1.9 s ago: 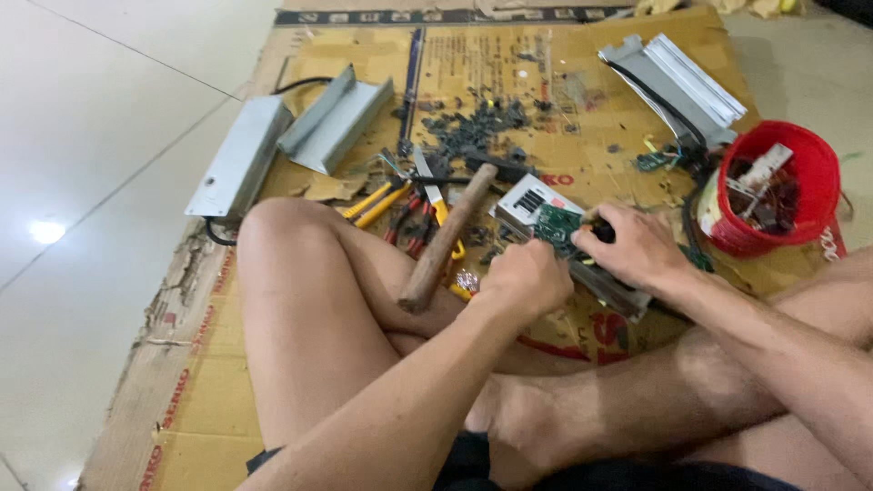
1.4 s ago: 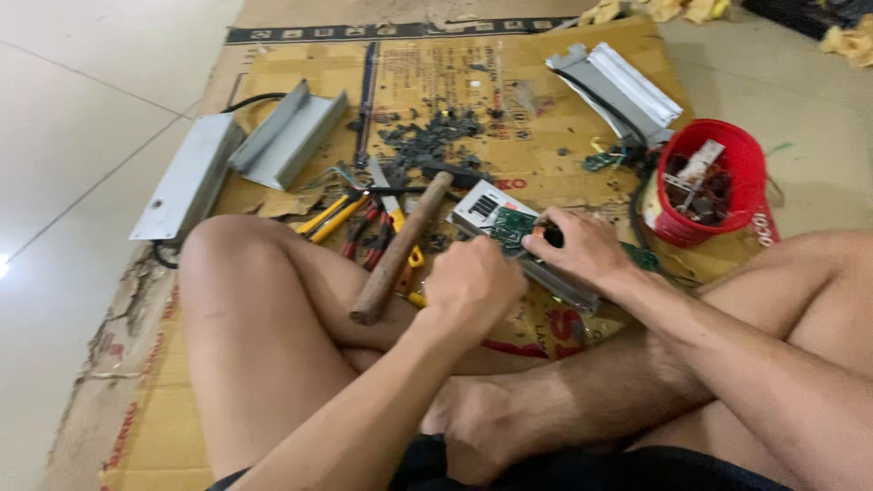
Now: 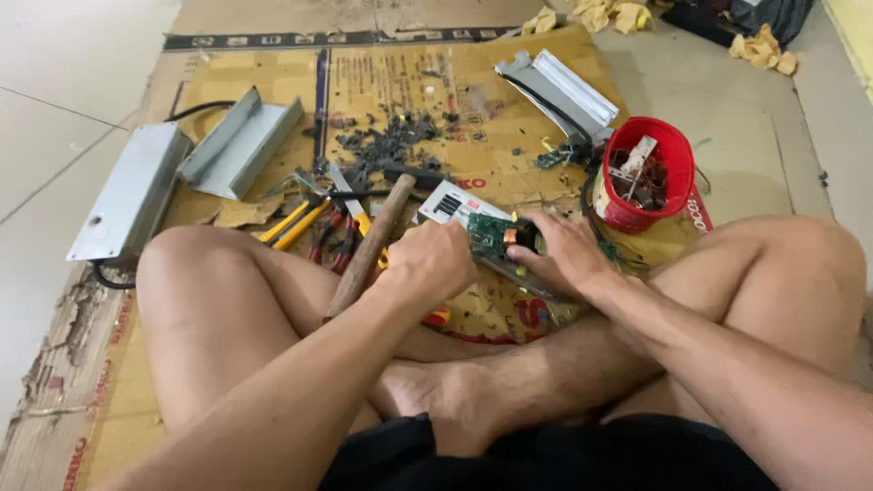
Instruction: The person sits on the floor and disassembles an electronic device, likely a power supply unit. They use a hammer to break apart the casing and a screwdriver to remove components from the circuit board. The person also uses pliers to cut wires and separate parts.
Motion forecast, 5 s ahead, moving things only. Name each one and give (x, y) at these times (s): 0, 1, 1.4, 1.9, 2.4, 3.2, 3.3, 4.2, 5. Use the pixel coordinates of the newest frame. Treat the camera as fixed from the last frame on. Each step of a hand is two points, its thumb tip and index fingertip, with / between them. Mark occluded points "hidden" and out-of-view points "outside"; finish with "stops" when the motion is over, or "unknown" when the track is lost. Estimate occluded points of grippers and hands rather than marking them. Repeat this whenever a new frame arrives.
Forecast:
left hand: (458, 251)/(449, 263) (479, 255)/(469, 263) (506, 236)/(505, 249) (496, 268)/(499, 276) (499, 258)/(494, 265) (488, 293)/(488, 292) (487, 291)/(486, 291) (494, 281)/(493, 287) (493, 265)/(485, 272)
right hand: (505, 242)/(522, 212) (508, 252)/(523, 222) (511, 261)/(520, 223) (497, 239)/(523, 224) (508, 253)/(525, 226) (514, 244)/(517, 232) (517, 241)/(520, 239) (506, 268)/(520, 235) (511, 265)/(528, 238)

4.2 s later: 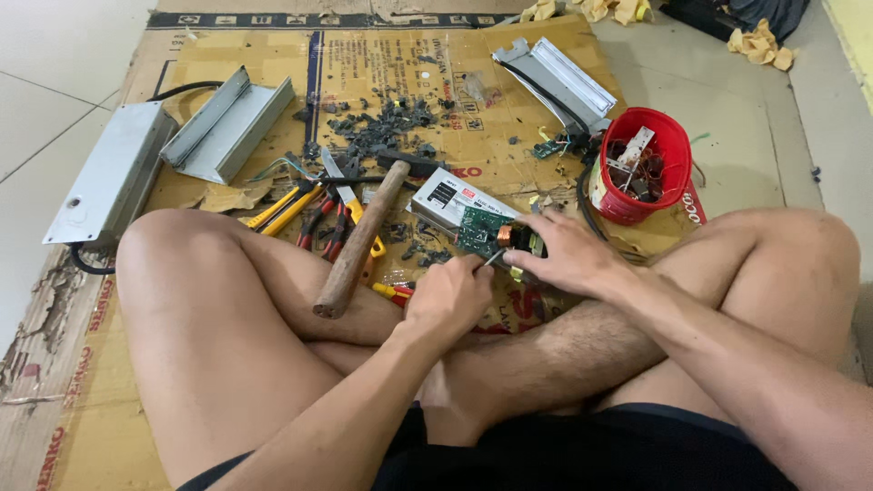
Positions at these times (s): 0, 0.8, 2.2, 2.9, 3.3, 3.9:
green circuit board with transformer: (503, 236) (509, 225) (512, 211) stops
left hand: (490, 269)/(489, 275) (489, 253)/(480, 261) (513, 243)/(483, 260) (525, 243)/(515, 267) (496, 215)/(491, 229) (490, 194)/(465, 208)
right hand: (502, 256)/(517, 223) (507, 253)/(525, 226) (498, 236)/(541, 198) (533, 245)/(547, 219) (501, 237)/(542, 213) (506, 234)/(542, 208)

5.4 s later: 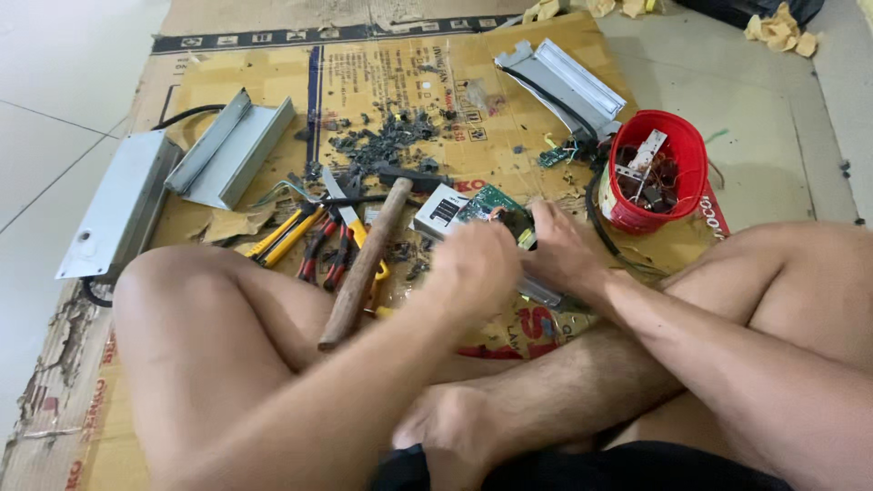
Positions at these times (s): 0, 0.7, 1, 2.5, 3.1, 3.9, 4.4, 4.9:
green circuit board with transformer: (502, 217) (487, 249) (484, 257) (480, 261) (484, 262) (487, 262) (487, 237) (524, 193)
silver power supply with label: (477, 232) (477, 232) (477, 232) (477, 232) (477, 232) (477, 232) (458, 245) (491, 200)
wooden-handled hammer: (371, 251) (371, 251) (371, 251) (315, 262) (329, 263) (306, 219) (296, 219) (350, 183)
wooden-handled screwdriver: hidden (434, 328) (419, 328) (347, 345) (368, 285) stops
red and black pliers: (325, 252) (325, 252) (325, 252) (325, 252) (325, 252) (325, 252) (325, 252) (351, 255)
yellow-handled knife: (352, 222) (352, 222) (352, 222) (352, 222) (346, 258) (299, 225) (283, 247) (312, 221)
left hand: (496, 243)/(475, 246) (440, 330)/(436, 335) (441, 330)/(439, 335) (383, 318)/(376, 315) (399, 307)/(390, 292) (353, 256)/(305, 266) (398, 318)/(403, 308) (347, 266)/(336, 260)
right hand: (496, 255)/(524, 226) (476, 234)/(515, 236) (485, 249)/(508, 245) (468, 271)/(507, 253) (471, 268)/(500, 237) (477, 277)/(508, 237) (493, 290)/(500, 224) (506, 236)/(538, 198)

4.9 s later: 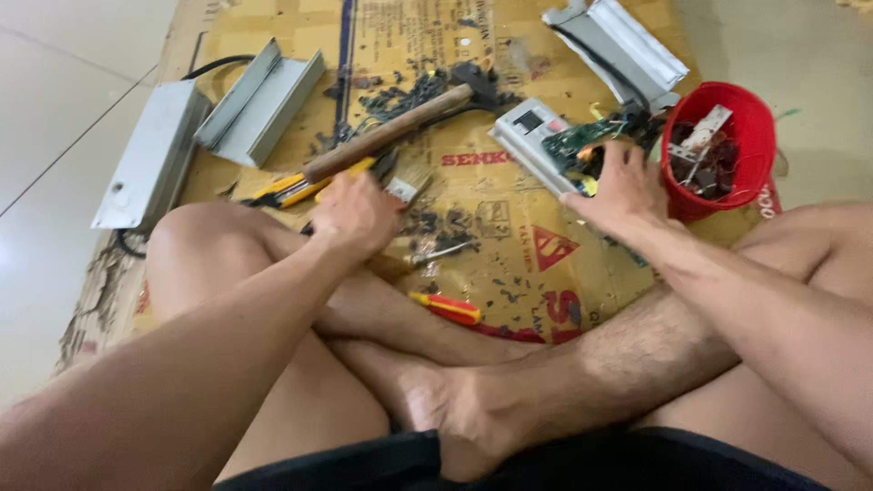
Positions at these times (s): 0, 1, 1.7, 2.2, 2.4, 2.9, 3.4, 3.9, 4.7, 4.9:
green circuit board with transformer: (589, 150) (583, 165) stops
red and yellow screwdriver: (447, 307) (447, 307) (447, 307) (447, 307) (447, 307) (447, 307) (447, 307) (468, 240) (455, 239) (451, 233)
orange-handled paintbrush: (401, 194) (401, 194) (401, 194) (404, 203) (400, 188) (496, 253) (522, 241) (497, 221) (477, 248) (426, 286)
red and black pliers: (377, 220) (463, 222) (291, 144) (290, 164) stops
yellow-handled knife: (355, 170) (385, 173) stops
left hand: (388, 219)/(378, 212) (463, 230)/(459, 253) (322, 198)/(318, 190) (396, 216)/(379, 219) (398, 196)/(372, 203) (472, 247)/(471, 252) (486, 269)/(504, 258) (476, 233)/(472, 231) (438, 236)/(442, 236) (414, 269)/(421, 265)

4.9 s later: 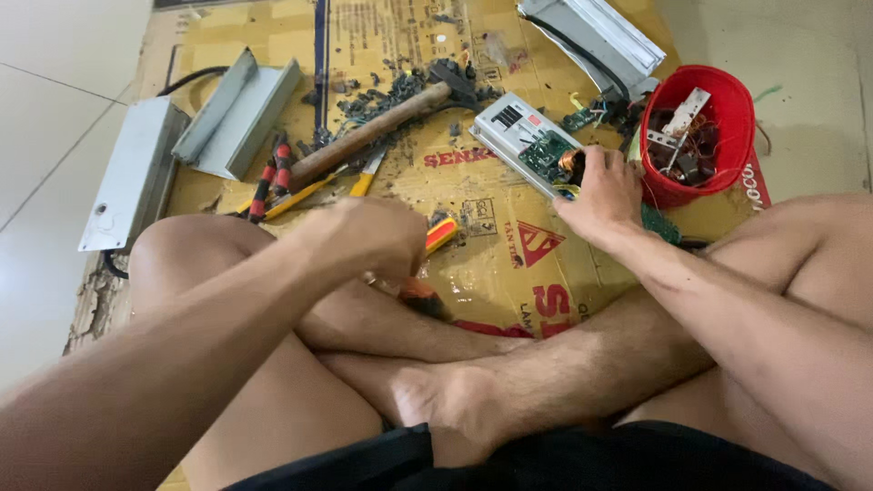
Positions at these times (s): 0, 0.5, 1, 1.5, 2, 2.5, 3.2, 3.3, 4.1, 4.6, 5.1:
wooden-handled screwdriver: hidden hidden hidden (379, 270) hidden hidden (282, 223) stops
red and yellow screwdriver: (436, 236) (438, 234) (437, 232) (436, 231) (408, 221) (368, 220) (307, 218) stops
orange-handled paintbrush: (415, 289) (461, 263) (495, 215) (435, 196) (414, 191) (336, 159) (378, 241) (380, 235) (358, 211) (412, 214) (396, 147)
red and black pliers: (271, 175) (271, 175) (271, 175) (271, 175) (271, 175) (246, 185) (243, 204) stops
left hand: (398, 276)/(405, 271) (435, 258)/(446, 256) (478, 219)/(482, 215) (430, 242)/(407, 220) (387, 237)/(380, 222) (351, 197)/(322, 203) (345, 238)/(342, 240) (351, 230)/(345, 234) (330, 198)/(324, 196) (402, 203)/(381, 189) (402, 157)/(374, 150)

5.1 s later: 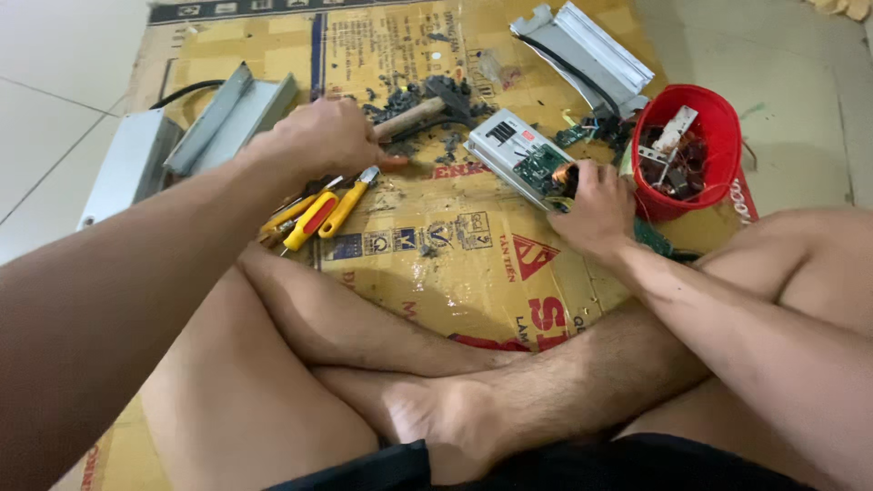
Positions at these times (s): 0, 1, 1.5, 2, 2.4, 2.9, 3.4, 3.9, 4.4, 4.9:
green circuit board with transformer: (555, 173) (516, 225) (498, 273) (488, 271) (493, 281) (495, 280) (494, 293) (512, 289) (511, 292) (495, 290)
orange-handled paintbrush: (393, 161) (400, 181) stops
yellow-handled knife: (352, 198) (352, 198) (352, 213) (372, 216) stops
left hand: (400, 171)/(372, 163) (367, 227)/(351, 217) (352, 231)/(342, 225) (430, 270)/(419, 250) (456, 292)/(442, 275) (455, 295)/(445, 278) (454, 282)/(444, 283) (497, 292)/(495, 289) (490, 292)/(497, 277) (494, 302)/(487, 284)
right hand: (547, 208)/(581, 174) (516, 247)/(528, 213) (502, 293)/(509, 268) (490, 279)/(500, 262) (499, 272)/(497, 266) (506, 263)/(512, 266) (490, 293)/(496, 278) (510, 290)/(520, 269) (509, 304)/(520, 272) (509, 294)/(506, 280)

